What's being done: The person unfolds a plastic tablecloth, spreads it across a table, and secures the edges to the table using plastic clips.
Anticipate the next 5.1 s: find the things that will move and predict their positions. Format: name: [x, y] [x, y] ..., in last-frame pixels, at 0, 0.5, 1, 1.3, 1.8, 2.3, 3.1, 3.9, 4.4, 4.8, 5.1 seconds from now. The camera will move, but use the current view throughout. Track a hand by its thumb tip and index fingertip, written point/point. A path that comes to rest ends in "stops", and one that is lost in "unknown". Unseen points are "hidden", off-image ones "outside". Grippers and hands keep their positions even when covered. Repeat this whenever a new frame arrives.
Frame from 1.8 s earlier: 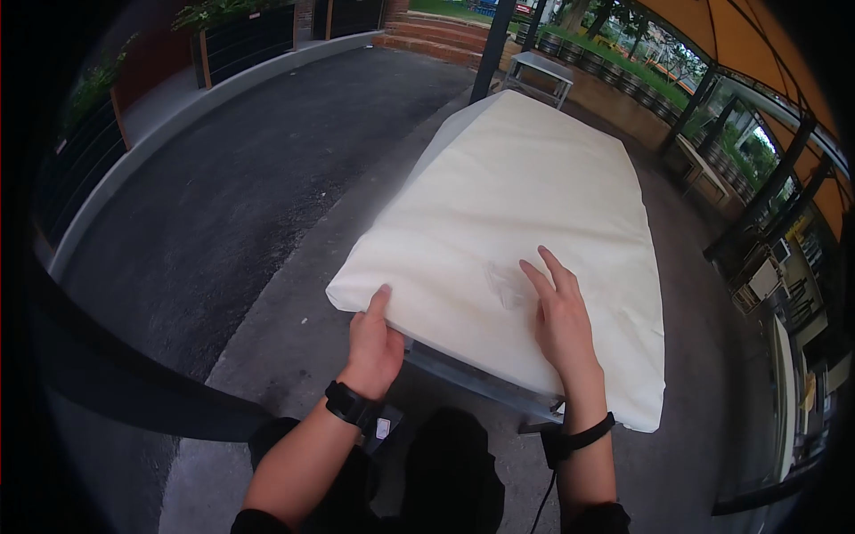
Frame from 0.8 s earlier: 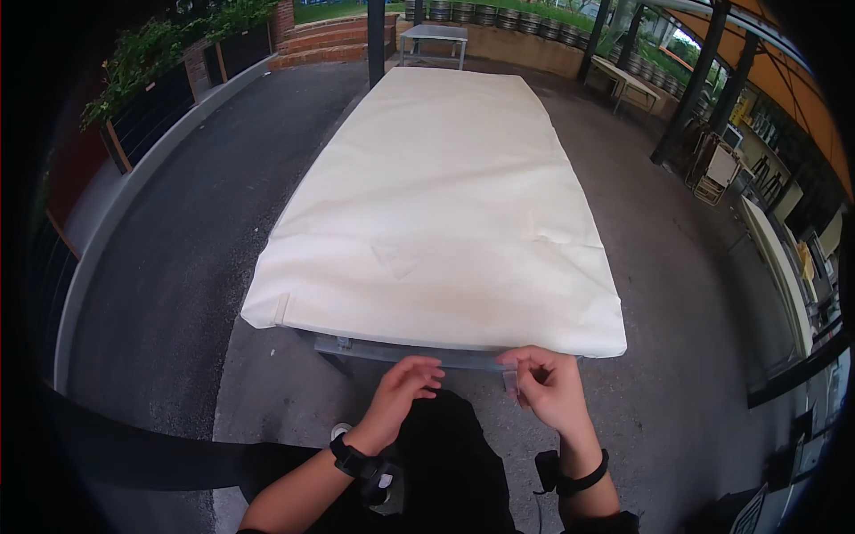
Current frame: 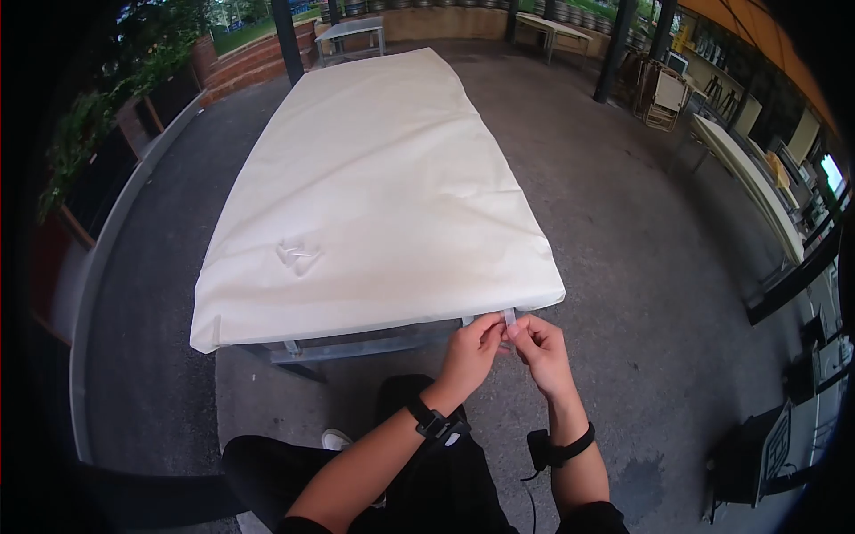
clear plastic clip: [509, 320] [505, 318] [509, 308] [507, 295] [504, 291] stops
left hand: [501, 324]/[507, 318] [496, 326]/[499, 319] [500, 316]/[508, 309] [497, 311]/[504, 298] [481, 321]/[485, 288] [495, 305]/[500, 289] [484, 285]/[488, 273] [491, 281]/[503, 274] [487, 284]/[504, 270] [483, 289]/[502, 279] [444, 286]/[480, 269]
right hand: [512, 324]/[505, 337] [507, 326]/[500, 336] [511, 317]/[501, 322] [512, 303]/[502, 309] [516, 318]/[503, 292] stops

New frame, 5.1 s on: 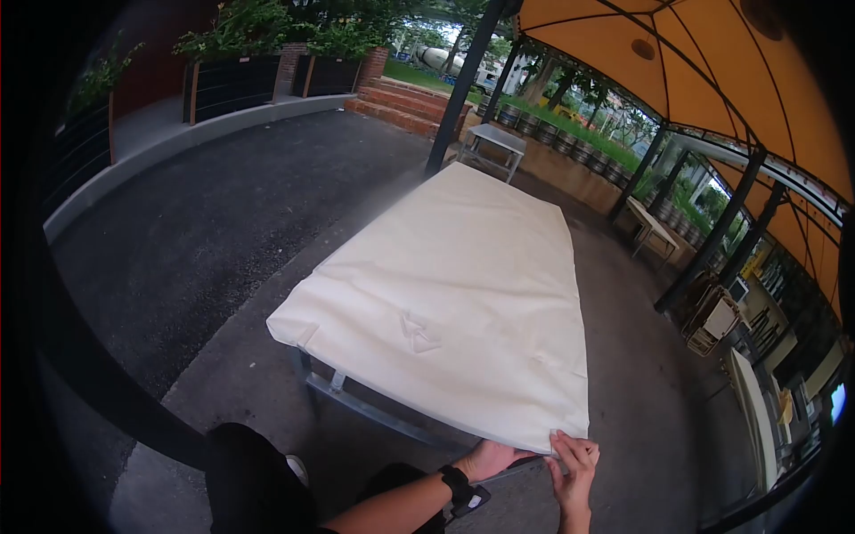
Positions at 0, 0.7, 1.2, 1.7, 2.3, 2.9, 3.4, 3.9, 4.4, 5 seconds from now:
clear plastic clip: [425, 340] [425, 340] [425, 340] [425, 340] [410, 329] [530, 326] [570, 242] [532, 213] [524, 202] [524, 202]
clear plastic clip: [412, 327] [412, 327] [412, 327] [412, 327] [404, 319] [531, 319] [569, 236] [531, 209] stops
left hand: [507, 417]/[536, 418] [511, 429]/[534, 420] [506, 434]/[529, 427] [466, 465]/[490, 475] [417, 350]/[425, 325] [538, 326]/[527, 323] [564, 237]/[565, 241] [532, 213]/[528, 212] [530, 204]/[526, 203] [556, 229]/[556, 236]
right hand: [548, 463]/[555, 440] [548, 462]/[556, 440] [552, 459]/[559, 436] [476, 411]/[470, 397] [600, 521]/[594, 519] [699, 429]/[693, 434] [640, 276]/[637, 282] [599, 223]/[598, 226] [539, 188]/[537, 190] [432, 165]/[432, 176]

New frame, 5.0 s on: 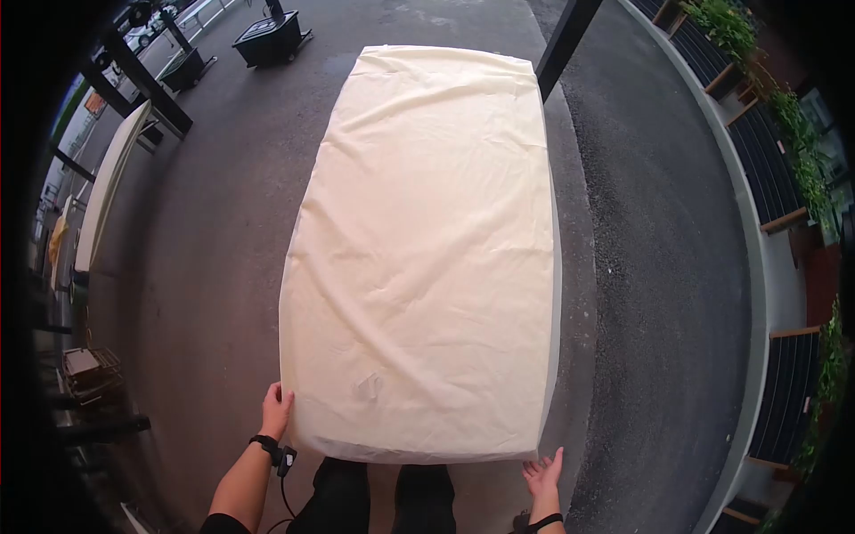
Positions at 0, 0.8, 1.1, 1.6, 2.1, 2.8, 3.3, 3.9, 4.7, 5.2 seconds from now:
cream plastic tablecloth: [425, 254] [436, 274] [430, 281] [426, 286] [426, 277] [416, 250] [417, 258] [409, 259] [407, 246] [410, 250]
left hand: [290, 392]/[288, 385] [281, 397]/[289, 399] [276, 406]/[284, 414] [287, 400]/[291, 402] [315, 439]/[287, 405] [292, 421]/[287, 418] [347, 470]/[343, 464] [509, 447]/[507, 437] [501, 433]/[503, 426] [494, 428]/[495, 419]
right hand: [561, 448]/[544, 452] [561, 446]/[556, 444] [552, 444]/[548, 441] [534, 443]/[533, 431] [522, 449]/[554, 411] [526, 430]/[526, 430] [500, 436]/[505, 432] [490, 435]/[499, 433] [534, 416]/[527, 409] [507, 434]/[502, 427]

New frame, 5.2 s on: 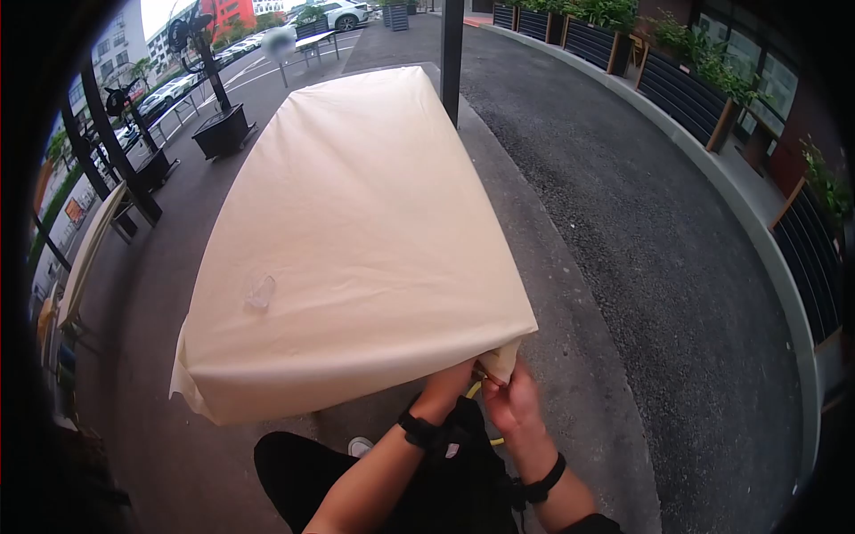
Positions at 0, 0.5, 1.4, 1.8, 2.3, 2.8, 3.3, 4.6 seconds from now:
cream plastic tablecloth: [354, 240] [361, 240] [359, 236] [333, 237] [306, 252] [312, 259] [313, 257] [325, 238]
clear plastic clip: [265, 291] [265, 291] [265, 291] [265, 291] [265, 291] [266, 278] [280, 328] [509, 405]
left hand: [480, 340]/[480, 337] [488, 360]/[480, 344] [469, 347]/[470, 335] [481, 352]/[487, 335] [480, 344]/[476, 310] [477, 359]/[494, 333] [494, 340]/[499, 332] [463, 345]/[468, 329]
right hand: [507, 350]/[495, 342] [492, 346]/[482, 336] [502, 398]/[500, 404] [529, 400]/[523, 401] [358, 363]/[352, 352] [250, 290]/[256, 272] [264, 342]/[254, 319] [501, 400]/[505, 391]

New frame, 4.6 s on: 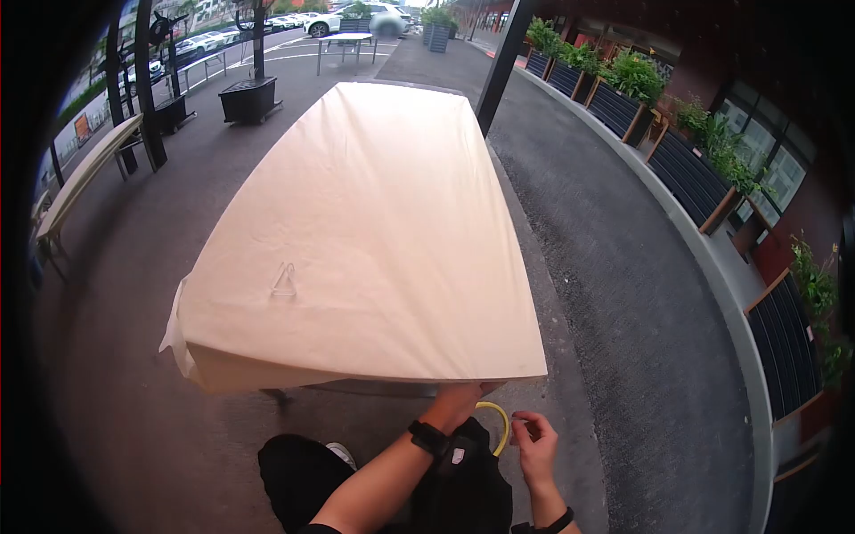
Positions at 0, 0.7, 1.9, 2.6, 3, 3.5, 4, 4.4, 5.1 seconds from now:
cream plastic tablecloth: [374, 240] [391, 251] [397, 262] [401, 262] [401, 256] [375, 242] [360, 236] [374, 247] [380, 246]
clear plastic clip: [516, 430] [523, 404] [500, 395] [497, 397] [511, 378] [511, 370] [508, 362] [559, 353] [559, 353]
left hand: [489, 369]/[493, 357] [483, 386]/[487, 377] [495, 399]/[499, 386] [495, 387]/[497, 378] [493, 382]/[491, 371] [498, 386]/[499, 371] [497, 384]/[500, 369] [483, 390]/[489, 375] [184, 334]/[177, 307]
right hand: [513, 424]/[516, 416] [529, 399]/[524, 391] [504, 396]/[506, 402] [500, 404]/[497, 405] [512, 387]/[503, 393] [509, 399]/[512, 380] [512, 381]/[512, 365] [537, 403]/[550, 377] [525, 400]/[503, 378]

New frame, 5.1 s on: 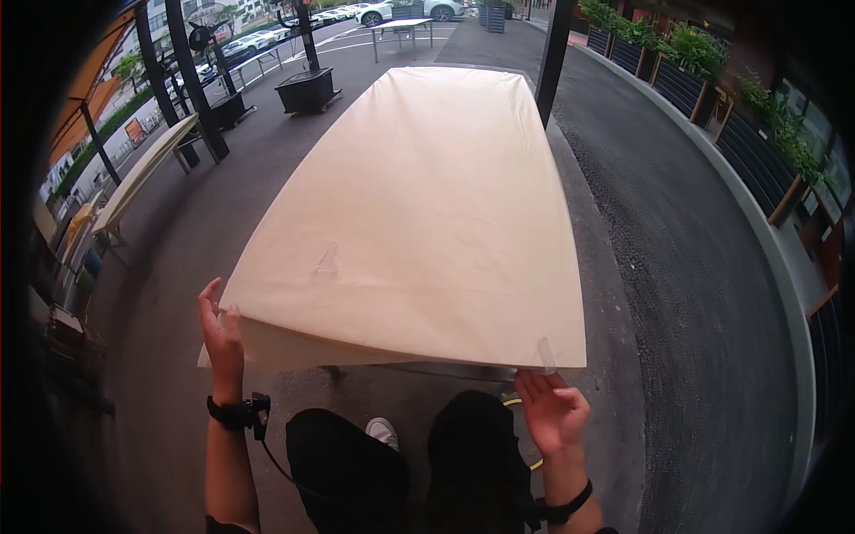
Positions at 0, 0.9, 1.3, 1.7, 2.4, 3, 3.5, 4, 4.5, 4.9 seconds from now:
cream plastic tablecloth: [421, 224] [453, 238] [442, 230] [437, 234] [398, 238] [394, 244] [384, 248] [380, 246] [391, 240] [378, 242]
left hand: [230, 306]/[224, 282] [271, 332]/[258, 307] [271, 336]/[259, 311] [272, 351]/[262, 329] [278, 375]/[275, 373] [308, 374]/[308, 375] [291, 354]/[305, 353] [295, 350]/[307, 349] [298, 345]/[308, 337] [276, 358]/[286, 346]
right hand: [561, 392]/[541, 366] [613, 360]/[597, 343] [612, 360]/[600, 346] [597, 372]/[582, 352] [394, 473]/[388, 453] [309, 387]/[297, 359] [326, 372]/[324, 362] [326, 378]/[328, 353] [352, 336]/[361, 313] [335, 324]/[331, 319]

